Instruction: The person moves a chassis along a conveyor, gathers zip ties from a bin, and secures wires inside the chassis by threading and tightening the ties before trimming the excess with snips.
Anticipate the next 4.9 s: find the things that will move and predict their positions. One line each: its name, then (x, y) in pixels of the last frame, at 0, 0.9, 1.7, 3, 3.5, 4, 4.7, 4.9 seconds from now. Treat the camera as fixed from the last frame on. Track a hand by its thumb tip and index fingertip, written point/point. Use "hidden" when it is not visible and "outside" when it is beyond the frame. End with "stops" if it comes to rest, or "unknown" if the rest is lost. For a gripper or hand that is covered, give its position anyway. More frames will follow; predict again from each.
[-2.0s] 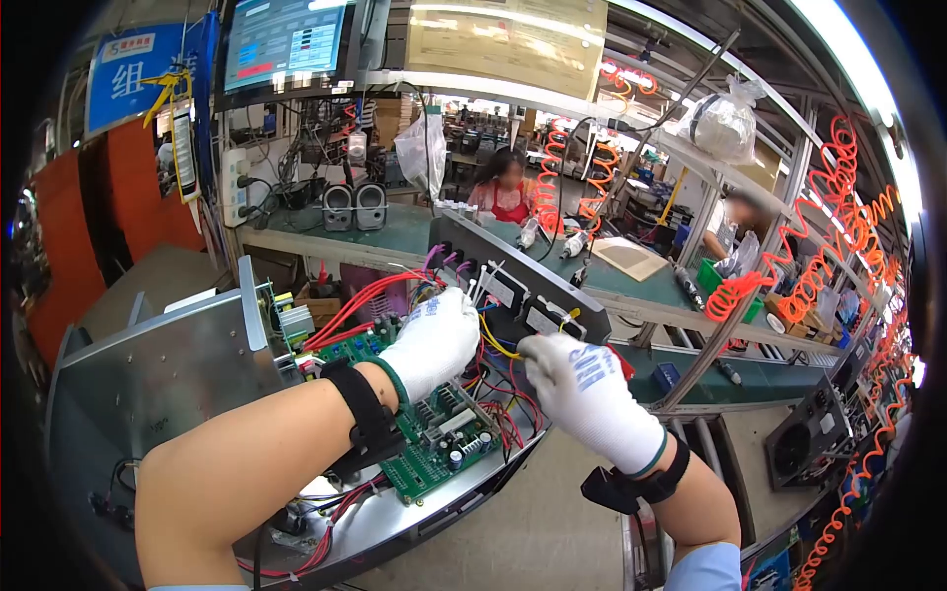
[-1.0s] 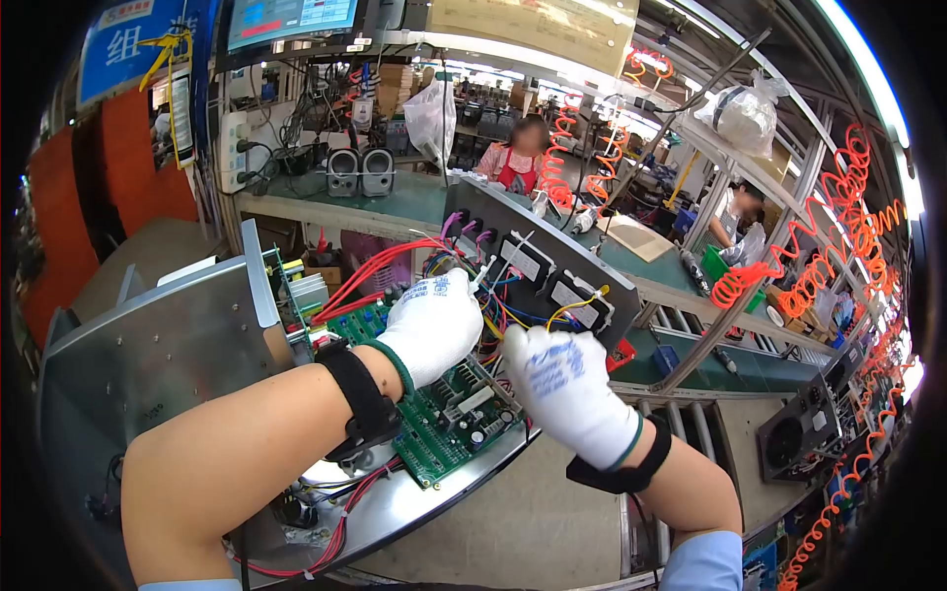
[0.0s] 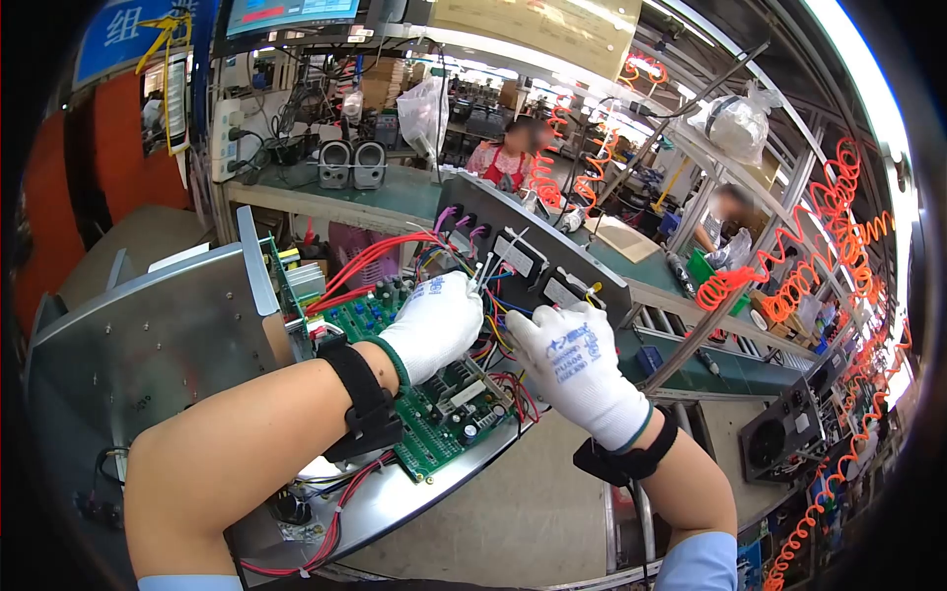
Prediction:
bunch of white zip ties: (484, 272) (468, 199) hidden hidden (707, 514) (646, 439) (498, 276) (477, 277)
black-handled snips: hidden hidden hidden outside hidden hidden (659, 239) (585, 248)
multicolored wire bundle: (496, 325) (483, 325) hidden hidden hidden hidden (528, 333) (513, 330)
left hand: (473, 296)/(465, 307) (454, 230)/(460, 232) (696, 405)/(664, 407) (757, 531)/(734, 538) (712, 529)/(697, 536) unknown
right hand: (520, 346)/(524, 328) (510, 323)/(515, 310) (679, 534)/(691, 520) outside outside unknown

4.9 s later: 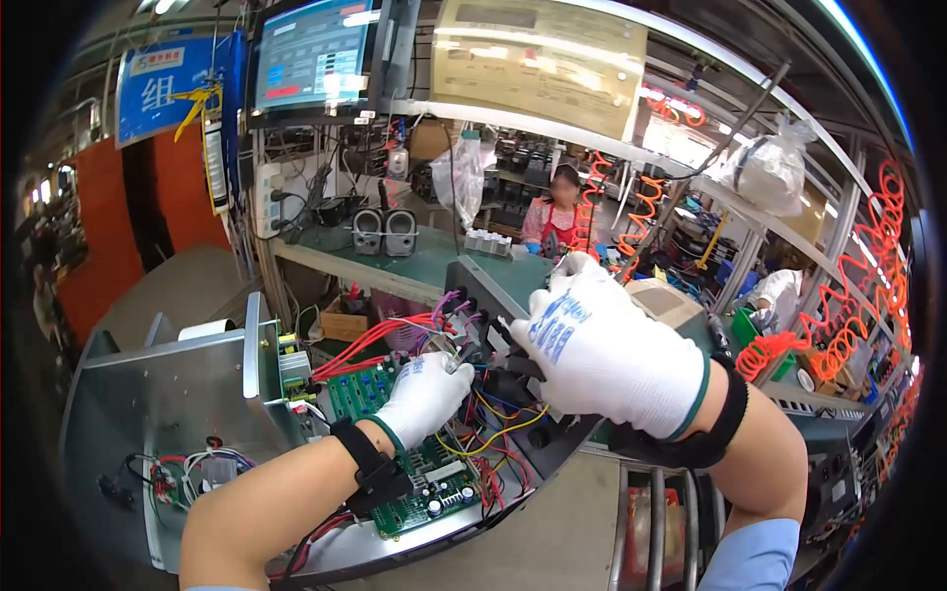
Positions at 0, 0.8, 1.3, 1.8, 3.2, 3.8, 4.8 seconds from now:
bunch of white zip ties: (459, 359) (456, 365) (458, 362) (443, 353) (478, 343) (434, 307) (450, 358)
black-handled snips: (511, 359) (473, 368) (469, 365) (474, 372) outside stops
multicolored wire bundle: (490, 414) (484, 418) (480, 418) (473, 415) (438, 439) (434, 367) (456, 385)
left hand: (471, 373)/(455, 382) (457, 379)/(460, 392) (459, 379)/(463, 388) (448, 371)/(453, 379) (435, 379)/(446, 360) (408, 323)/(405, 328) (422, 381)/(420, 387)
right hand: (561, 370)/(547, 341) (528, 365)/(509, 345) (514, 355)/(505, 345) (525, 376)/(513, 357) (551, 436)/(551, 406) (477, 474)/(484, 452) (460, 367)/(460, 378)

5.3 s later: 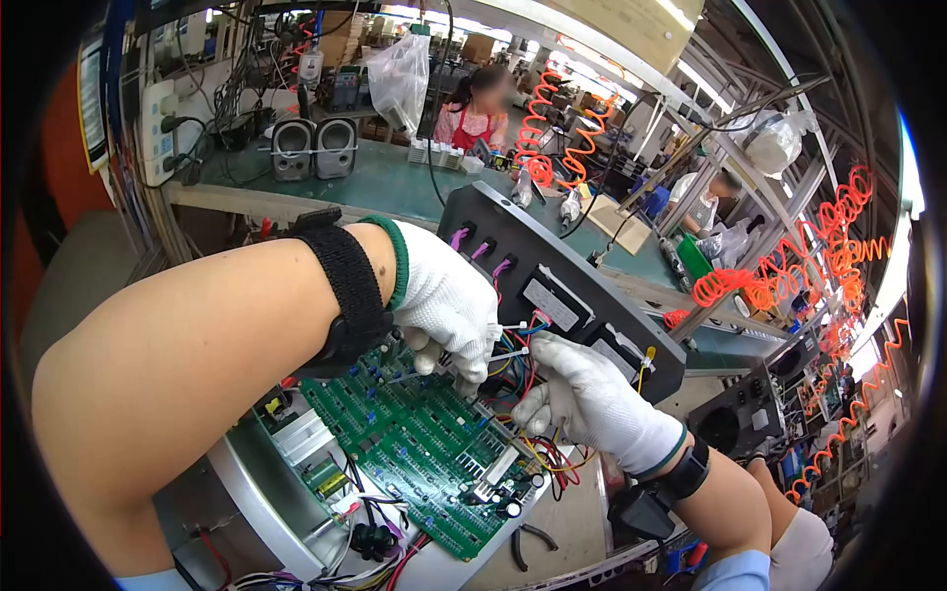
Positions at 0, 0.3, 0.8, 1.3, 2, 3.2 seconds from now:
bunch of white zip ties: (506, 344) (508, 358) (477, 320) (496, 363) (498, 349) (487, 336)
multicolored wire bundle: (516, 375) (518, 382) (504, 360) (519, 360) (514, 363) (500, 364)
left hand: (473, 384)/(463, 392) (479, 400)/(468, 407) (440, 347)/(437, 351) (463, 386)/(454, 387) (459, 373)/(436, 384) (473, 369)/(464, 378)
right hand: (537, 342)/(513, 353) (532, 337)/(508, 354) (508, 379)/(512, 367) (539, 377)/(532, 349) (548, 359)/(542, 347) (515, 354)/(520, 353)

